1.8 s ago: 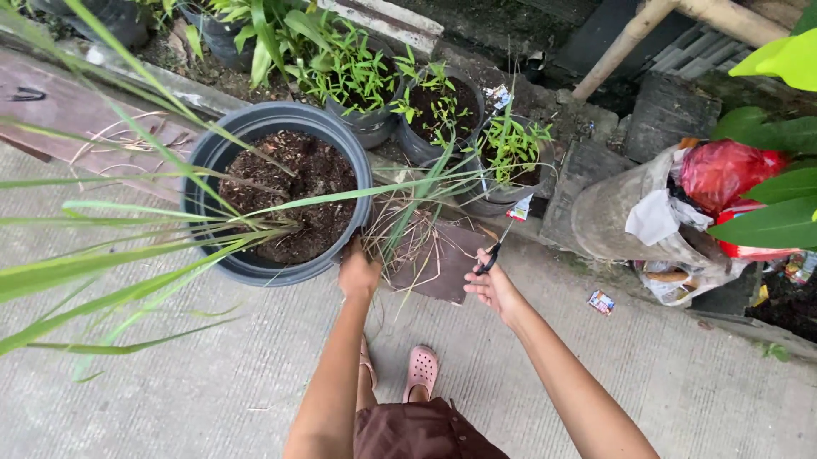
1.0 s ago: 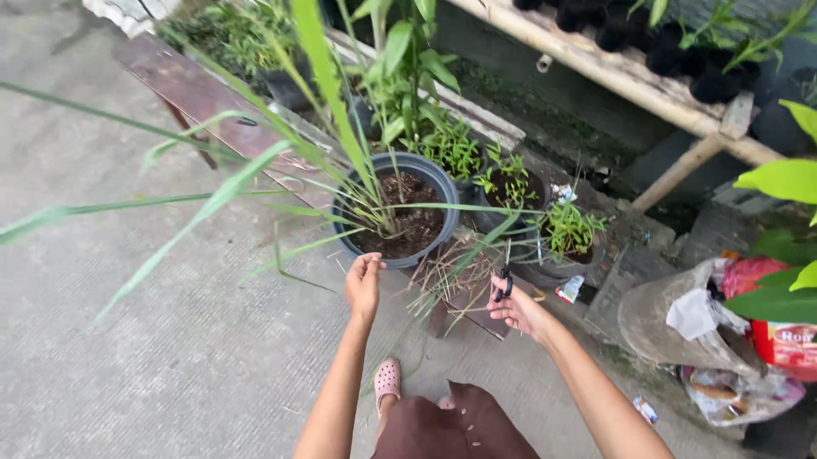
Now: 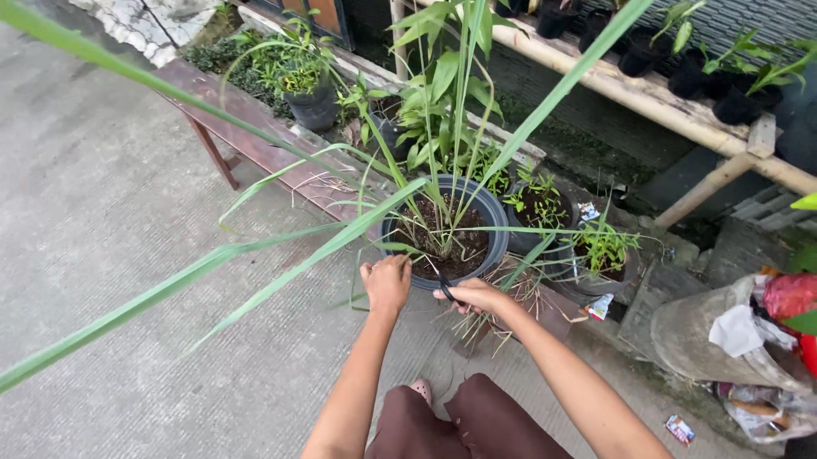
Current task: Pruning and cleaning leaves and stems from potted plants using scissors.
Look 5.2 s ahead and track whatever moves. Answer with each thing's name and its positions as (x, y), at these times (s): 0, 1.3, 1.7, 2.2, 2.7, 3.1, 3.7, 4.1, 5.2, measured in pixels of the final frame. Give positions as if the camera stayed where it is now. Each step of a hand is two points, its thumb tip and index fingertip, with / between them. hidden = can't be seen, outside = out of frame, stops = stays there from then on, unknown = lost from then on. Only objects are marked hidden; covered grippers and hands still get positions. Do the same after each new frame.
black and pink scissors: (442, 280) (447, 270) (441, 262) (444, 258) (488, 286) (520, 252) (520, 259) (512, 284) (524, 296)
long green lemongrass leaf: (356, 270) (365, 299) (368, 364) (368, 367) (372, 365) (371, 384) (425, 365) (495, 346) (495, 359)
left hand: (408, 264)/(406, 259) (399, 263)/(400, 269) (398, 265)/(399, 269) (401, 266)/(402, 271) (407, 277)/(405, 286) (413, 296)/(419, 308) (439, 293)/(449, 299) (491, 272)/(489, 269) (531, 320)/(535, 317)
right hand: (436, 291)/(456, 304) (437, 275)/(454, 296) (431, 262)/(447, 283) (435, 264)/(449, 280) (485, 305)/(488, 308) (512, 268)/(526, 262) (505, 276)/(517, 270) (507, 306)/(508, 297) (523, 309)/(525, 304)

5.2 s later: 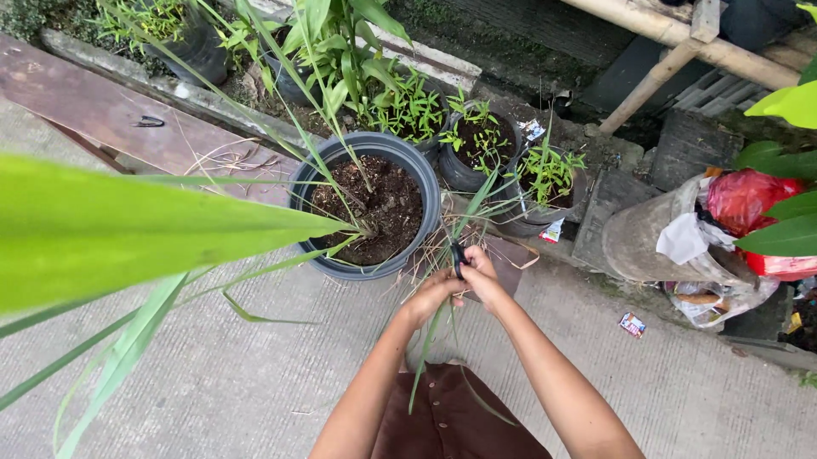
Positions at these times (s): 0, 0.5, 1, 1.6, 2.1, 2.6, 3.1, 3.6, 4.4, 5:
black and pink scissors: (457, 252) (509, 249) (513, 270) (394, 286) (356, 291) (306, 265) (303, 260) (303, 257) (301, 248) (386, 271)
long green lemongrass leaf: (429, 338) (456, 249) (453, 224) (422, 240) (422, 240) hidden hidden hidden hidden hidden
left hand: (465, 282)/(470, 274) (449, 278)/(455, 277) (442, 261)/(436, 245) (279, 238)/(284, 239) (277, 195)/(271, 181) (275, 198)/(274, 193) (266, 194)/(264, 192) (261, 197)/(259, 195) (271, 200)/(267, 201) (300, 274)/(306, 279)
right hand: (458, 266)/(459, 260) (491, 258)/(501, 262) (499, 283)/(511, 284) (387, 307)/(402, 303) (349, 316)/(369, 318) (289, 274)/(308, 286) (285, 259)/(299, 278) (288, 247)/(293, 269) (284, 234)/(295, 260) (380, 296)/(392, 304)

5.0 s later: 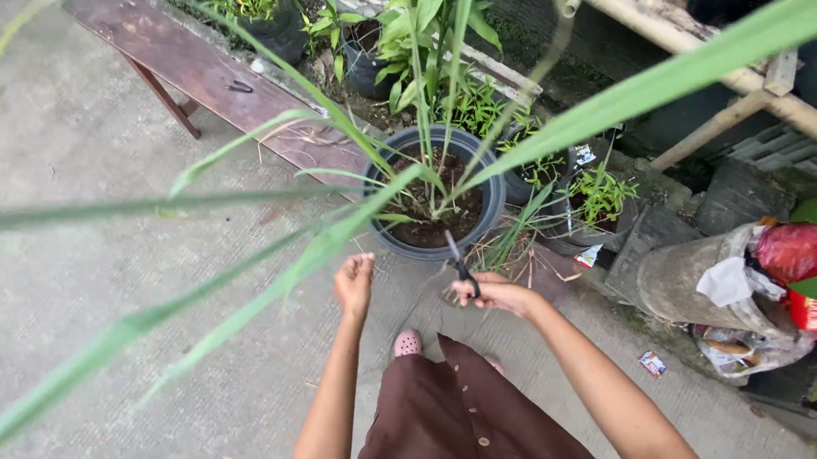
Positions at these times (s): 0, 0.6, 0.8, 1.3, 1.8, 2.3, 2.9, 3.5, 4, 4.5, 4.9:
black and pink scissors: (461, 266) (591, 289) (614, 304) (607, 290) (559, 280) (523, 222) (507, 204) (495, 233) (528, 233) stops
gray pot with lemongrass: (434, 191) (434, 191) (434, 191) (434, 191) (434, 190) (421, 192) (419, 183) (419, 194) (417, 179) stops
left hand: (369, 256)/(372, 261) (488, 278)/(492, 283) (507, 261)/(511, 267) (472, 243)/(463, 248) (421, 247)/(407, 258) (397, 249)/(386, 257) (369, 225)/(353, 229) (362, 220)/(342, 218) (426, 227)/(422, 218) (419, 200)/(407, 182) (428, 203)/(405, 189)
right hand: (453, 290)/(460, 300) (574, 297)/(571, 309) (598, 311)/(593, 322) (591, 297)/(587, 310) (543, 287)/(543, 299) (509, 223)/(505, 232) (491, 201)/(481, 214) (480, 229)/(470, 243) (513, 238)/(514, 243) stops

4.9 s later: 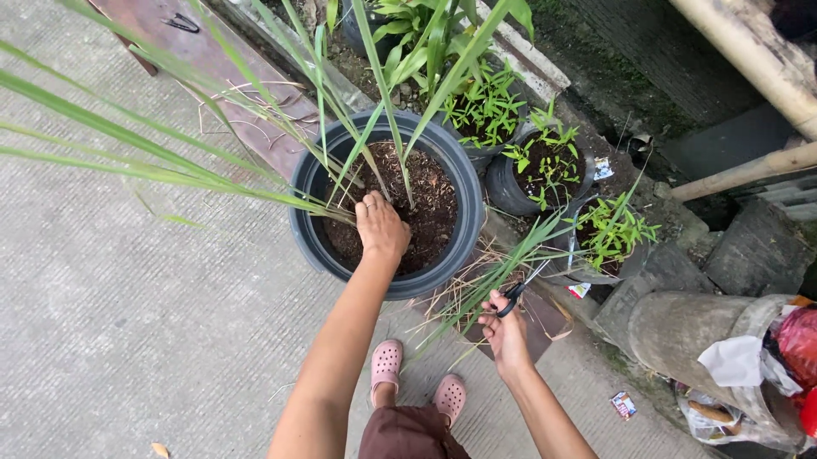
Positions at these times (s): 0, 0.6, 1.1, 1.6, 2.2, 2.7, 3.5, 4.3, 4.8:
black and pink scissors: (516, 291) (558, 317) (570, 353) (543, 375) (544, 365) (501, 359) stops
gray pot with lemongrass: (388, 204) (388, 204) (388, 204) (388, 204) (388, 204) (388, 204) (388, 204) (365, 216) (408, 222)
left hand: (401, 223)/(376, 200) (499, 319)/(483, 283) (510, 335)/(498, 328) (531, 364)/(526, 345) (504, 356)/(487, 331) (446, 341)/(451, 339) (295, 252)/(277, 242) (286, 231)/(279, 244) (312, 203)/(307, 228)
right hand: (497, 296)/(495, 299) (532, 308)/(528, 312) (534, 339)/(536, 342) (500, 373)/(494, 359) (516, 360)/(518, 369) (507, 333)/(505, 326) (458, 211)/(464, 198) (443, 179)/(440, 185) (507, 192)/(507, 192)

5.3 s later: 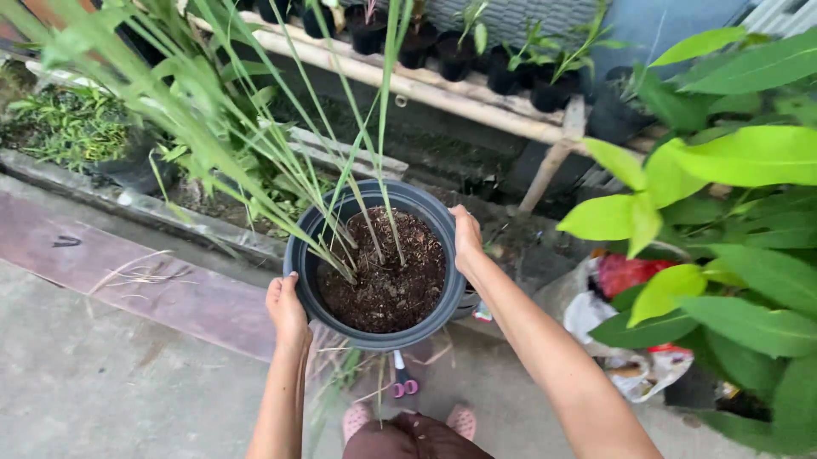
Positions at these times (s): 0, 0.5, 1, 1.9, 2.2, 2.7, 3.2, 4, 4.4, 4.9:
gray pot with lemongrass: (375, 264) (417, 257) (425, 221) (494, 187) (500, 186) (501, 180) (499, 172) (498, 204) (514, 222) (514, 222)
left hand: (292, 273)/(289, 291) (339, 265)/(336, 281) (360, 220)/(358, 229) (448, 178)/(447, 180) (458, 168)/(460, 171) (458, 167)/(463, 173) (455, 162)/(462, 168) (455, 184)/(457, 189) (461, 190)/(462, 197) (438, 204)/(441, 199)
right hand: (452, 210)/(451, 215) (487, 204)/(483, 212) (488, 192)/(486, 197) (551, 181)/(548, 184) (557, 180)/(557, 186) (554, 166)/(551, 176) (554, 162)/(541, 170) (553, 213)/(552, 217) (547, 227)/(552, 228) (520, 230)/(522, 227)

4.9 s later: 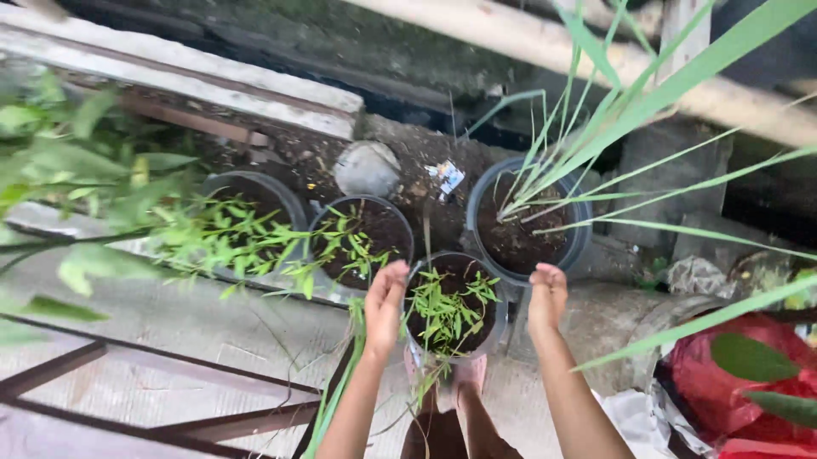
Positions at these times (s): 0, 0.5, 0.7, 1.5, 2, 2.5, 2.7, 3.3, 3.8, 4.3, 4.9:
left hand: (398, 278)/(404, 267) (334, 412)/(338, 399) (324, 458)/(324, 443) outside outside outside outside outside outside outside outside
right hand: (537, 273)/(540, 266) (489, 319)/(487, 313) (484, 332)/(480, 327) outside outside outside outside outside outside outside outside

